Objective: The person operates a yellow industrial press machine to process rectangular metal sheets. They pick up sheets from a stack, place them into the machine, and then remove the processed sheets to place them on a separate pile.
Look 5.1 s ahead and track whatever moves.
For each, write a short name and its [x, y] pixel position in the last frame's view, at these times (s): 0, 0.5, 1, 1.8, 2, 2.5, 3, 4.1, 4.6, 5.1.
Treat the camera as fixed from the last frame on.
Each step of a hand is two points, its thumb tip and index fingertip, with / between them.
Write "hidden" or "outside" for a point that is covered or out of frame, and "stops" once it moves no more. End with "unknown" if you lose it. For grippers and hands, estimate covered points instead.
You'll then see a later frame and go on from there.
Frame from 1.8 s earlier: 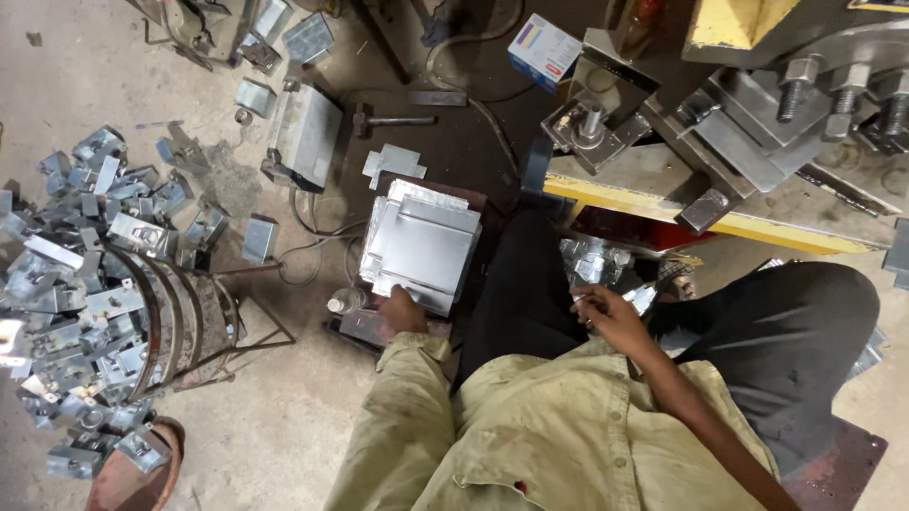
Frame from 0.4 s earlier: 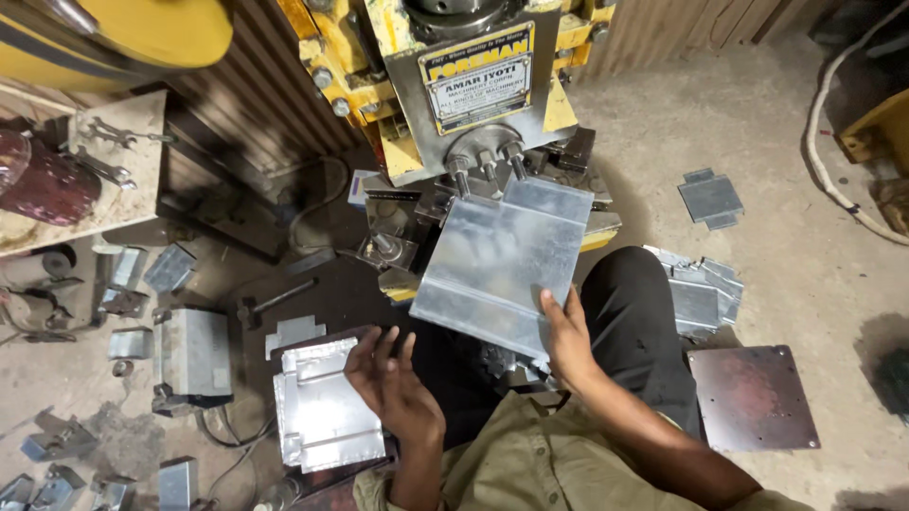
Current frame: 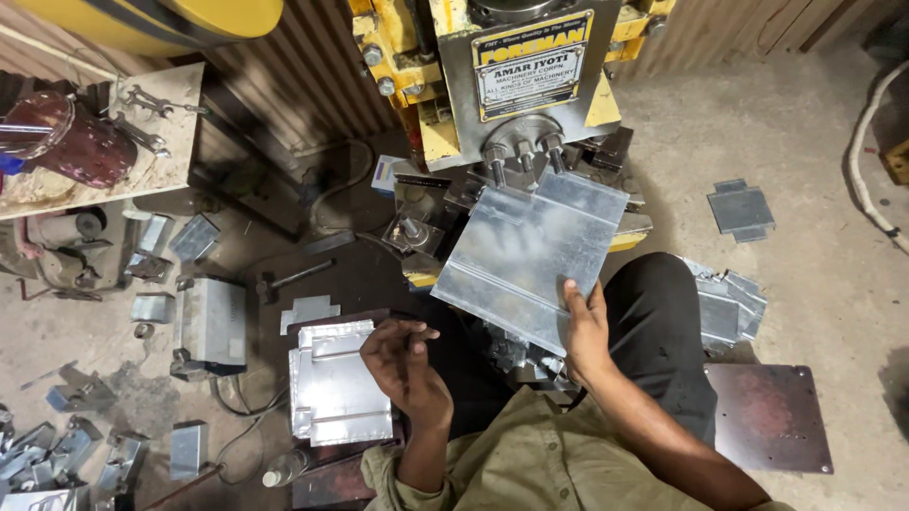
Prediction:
ribbed galvanized metal sheet: [530, 258] [525, 257] [561, 296] [566, 256] [569, 255] [565, 251] [557, 295] [537, 252] [539, 261] [554, 256]
left hand: [416, 342]/[393, 327] [399, 318]/[388, 308] [486, 300]/[492, 284] [492, 275]/[498, 272] [492, 271]/[498, 270] [490, 266]/[500, 263] [465, 294]/[477, 281] [489, 308]/[491, 290] [425, 286]/[457, 271] [488, 292]/[490, 274]
right hand: [572, 284]/[571, 266] [567, 279]/[565, 262] [692, 261]/[653, 294] [623, 261]/[613, 254] [623, 259]/[614, 256] [622, 256]/[612, 251] [650, 255]/[618, 266] [565, 275]/[573, 254] [581, 284]/[581, 257] [655, 274]/[618, 269]

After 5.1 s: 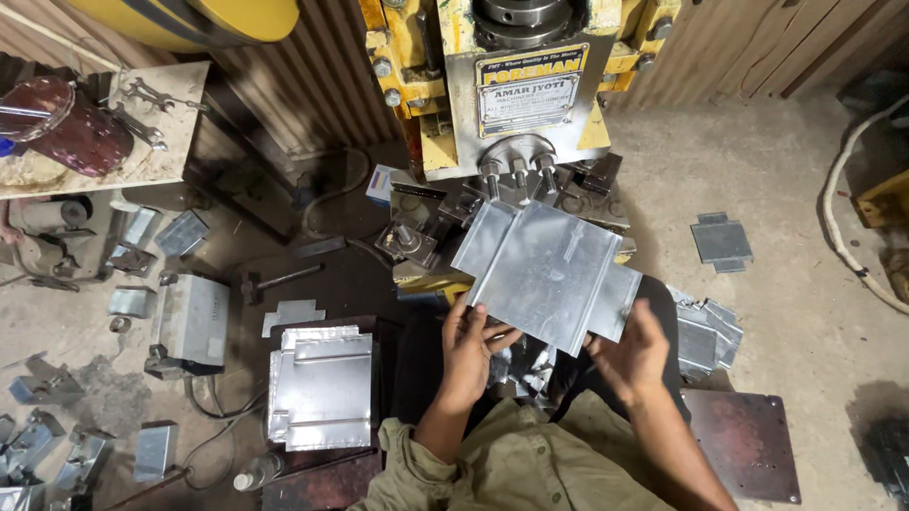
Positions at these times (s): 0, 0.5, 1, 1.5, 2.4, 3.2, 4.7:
ribbed galvanized metal sheet: [547, 274] [547, 264] [548, 263] [554, 302] [720, 337] stops
ribbed galvanized metal sheet: [328, 389] [328, 389] [328, 389] [328, 389] [328, 389] [342, 384] [542, 270]
left hand: [481, 305]/[483, 287] [480, 287]/[485, 272] [479, 283]/[486, 268] [492, 313]/[497, 293] [508, 348]/[516, 335] [341, 436]/[317, 460] [437, 271]/[428, 253]
right hand: [644, 297]/[608, 290] [613, 283]/[604, 273] [612, 280]/[602, 270] [632, 329]/[613, 322] [749, 403]/[734, 392] [449, 390]/[440, 385] [601, 307]/[602, 291]

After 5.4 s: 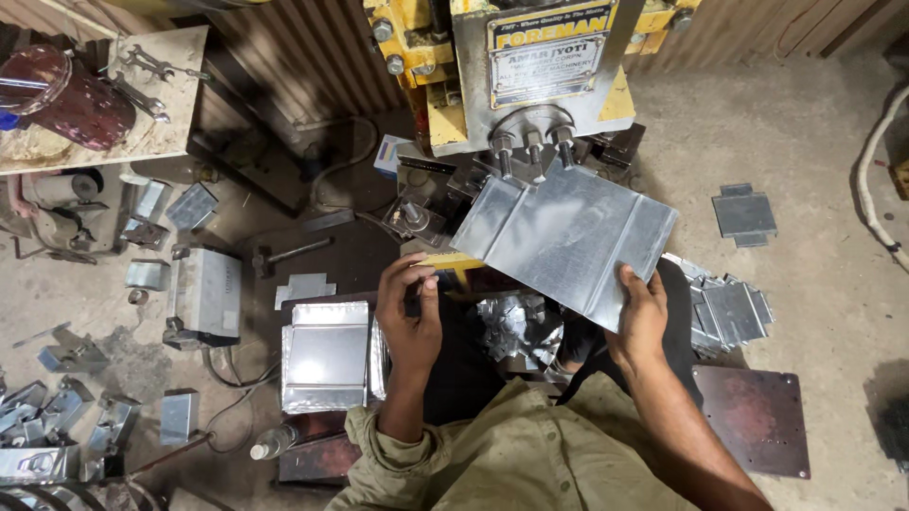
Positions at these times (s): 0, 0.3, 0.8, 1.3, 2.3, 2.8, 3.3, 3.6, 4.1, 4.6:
ribbed galvanized metal sheet: [565, 241] [567, 237] [553, 282] [534, 248] [536, 242] [557, 262] [566, 236] stops
left hand: [431, 278]/[431, 270] [430, 271]/[427, 262] [470, 293]/[475, 283] [483, 300]/[480, 274] [478, 284]/[481, 263] [475, 278]/[479, 262] [505, 267]/[502, 251] stops
right hand: [626, 268]/[627, 253] [629, 264]/[629, 249] [674, 259]/[624, 264] [566, 268]/[569, 249] [566, 255]/[571, 239] [661, 230]/[616, 233] [630, 244]/[629, 231] stops

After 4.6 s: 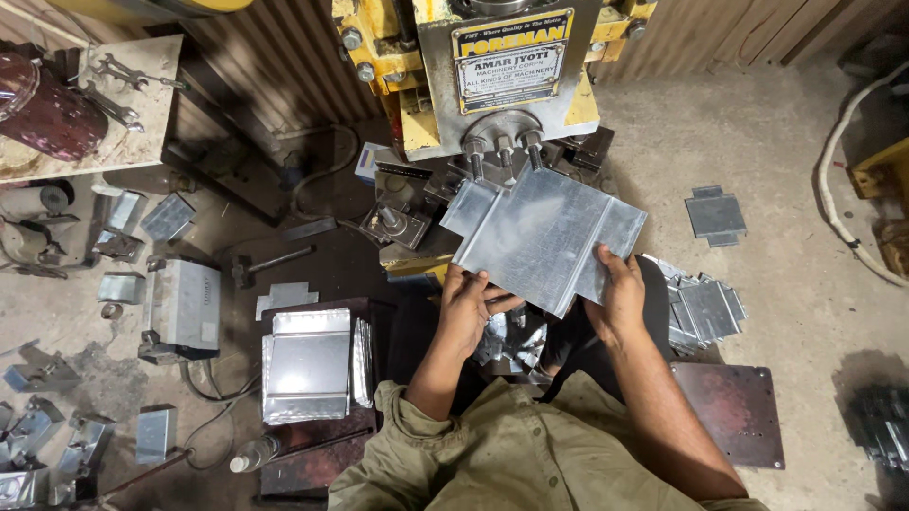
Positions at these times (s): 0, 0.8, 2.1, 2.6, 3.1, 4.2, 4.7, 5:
ribbed galvanized metal sheet: [541, 238] [532, 268] [512, 254] [542, 264] [781, 254] hidden [708, 314] [708, 314]
ribbed galvanized metal sheet: [308, 363] [308, 363] [308, 363] [308, 363] [308, 363] [317, 358] [305, 335] [326, 301]
left hand: [483, 273]/[481, 255] [417, 273]/[445, 272] [461, 302]/[451, 273] [467, 315]/[476, 303] [480, 304]/[493, 302] [319, 399]/[300, 420] [281, 378]/[271, 380] [272, 374]/[268, 372]
right hand: [603, 249]/[602, 237] [605, 263]/[596, 257] [547, 270]/[545, 257] [593, 286]/[588, 274] [807, 300]/[815, 296] [474, 329]/[471, 318] [480, 345]/[476, 337] [452, 373]/[444, 361]

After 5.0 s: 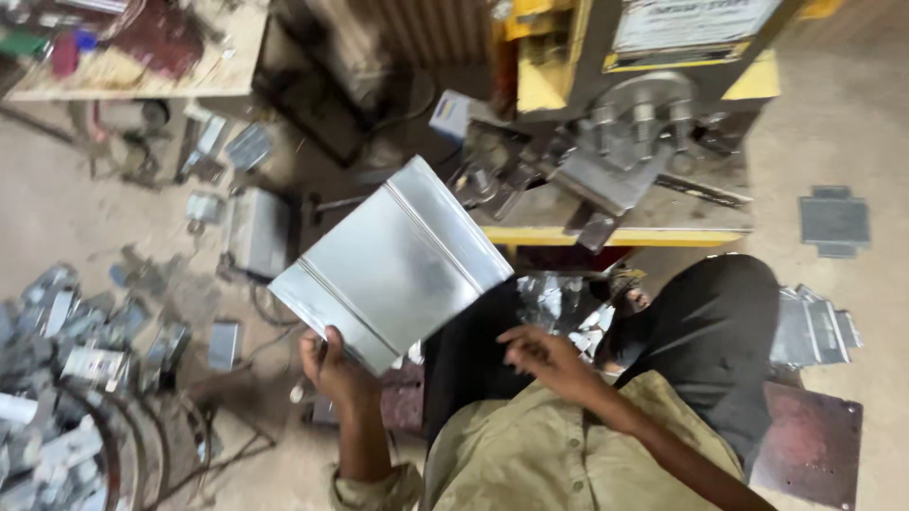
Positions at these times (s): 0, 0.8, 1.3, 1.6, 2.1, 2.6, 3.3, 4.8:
ribbed galvanized metal sheet: [391, 264] [588, 262] [600, 244] [602, 242] [600, 242] [604, 271] [650, 239] [655, 233]
left hand: [333, 330]/[330, 328] [504, 319]/[510, 294] [519, 284]/[520, 257] [521, 284]/[525, 259] [521, 283]/[524, 254] [457, 242]/[514, 230] [537, 245]/[548, 248] [540, 244]/[551, 249]
right hand: [512, 355]/[504, 340] [646, 285]/[636, 266] [650, 255]/[645, 239] [652, 254]/[646, 238] [649, 252]/[645, 238] [666, 275]/[663, 258] [692, 284]/[696, 262] [697, 276]/[700, 260]

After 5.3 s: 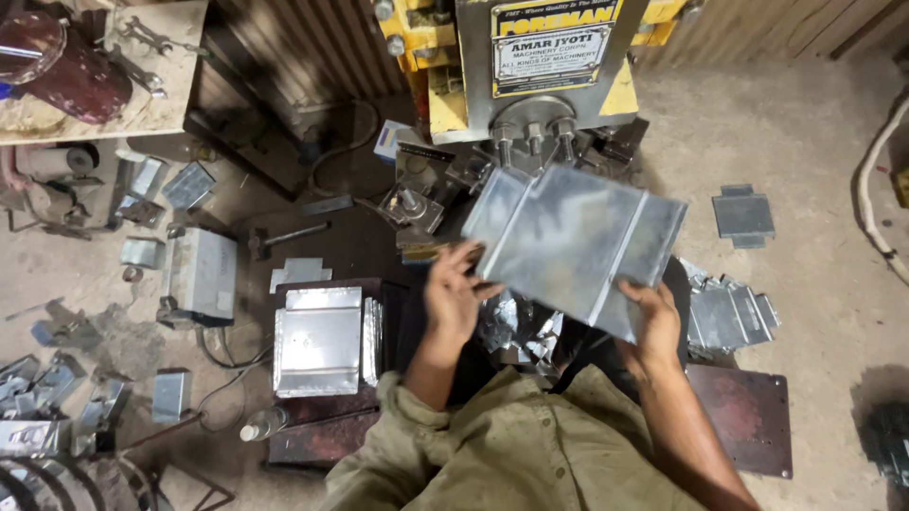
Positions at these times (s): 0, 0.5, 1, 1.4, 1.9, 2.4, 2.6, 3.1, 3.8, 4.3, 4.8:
ribbed galvanized metal sheet: [575, 247] [544, 254] [537, 262] [537, 244] [541, 241] [537, 240] [540, 240] [536, 234] [562, 239] stops
left hand: [440, 256]/[471, 249] [453, 293]/[461, 281] [476, 321]/[481, 296] [473, 288]/[477, 265] [474, 287]/[477, 260] [472, 286]/[474, 259] [475, 283]/[475, 258] [458, 276]/[482, 255] [489, 268]/[487, 252] [483, 256]/[492, 240] [486, 253]/[496, 238]
right hand: [631, 289]/[629, 270] [690, 278]/[625, 253] [593, 277]/[589, 258] [588, 246]/[581, 235] [589, 247]/[586, 236] [587, 243]/[584, 233] [590, 242]/[587, 231] [586, 245]/[586, 231] [637, 278]/[611, 263] [625, 260]/[611, 248] [629, 255]/[610, 247]

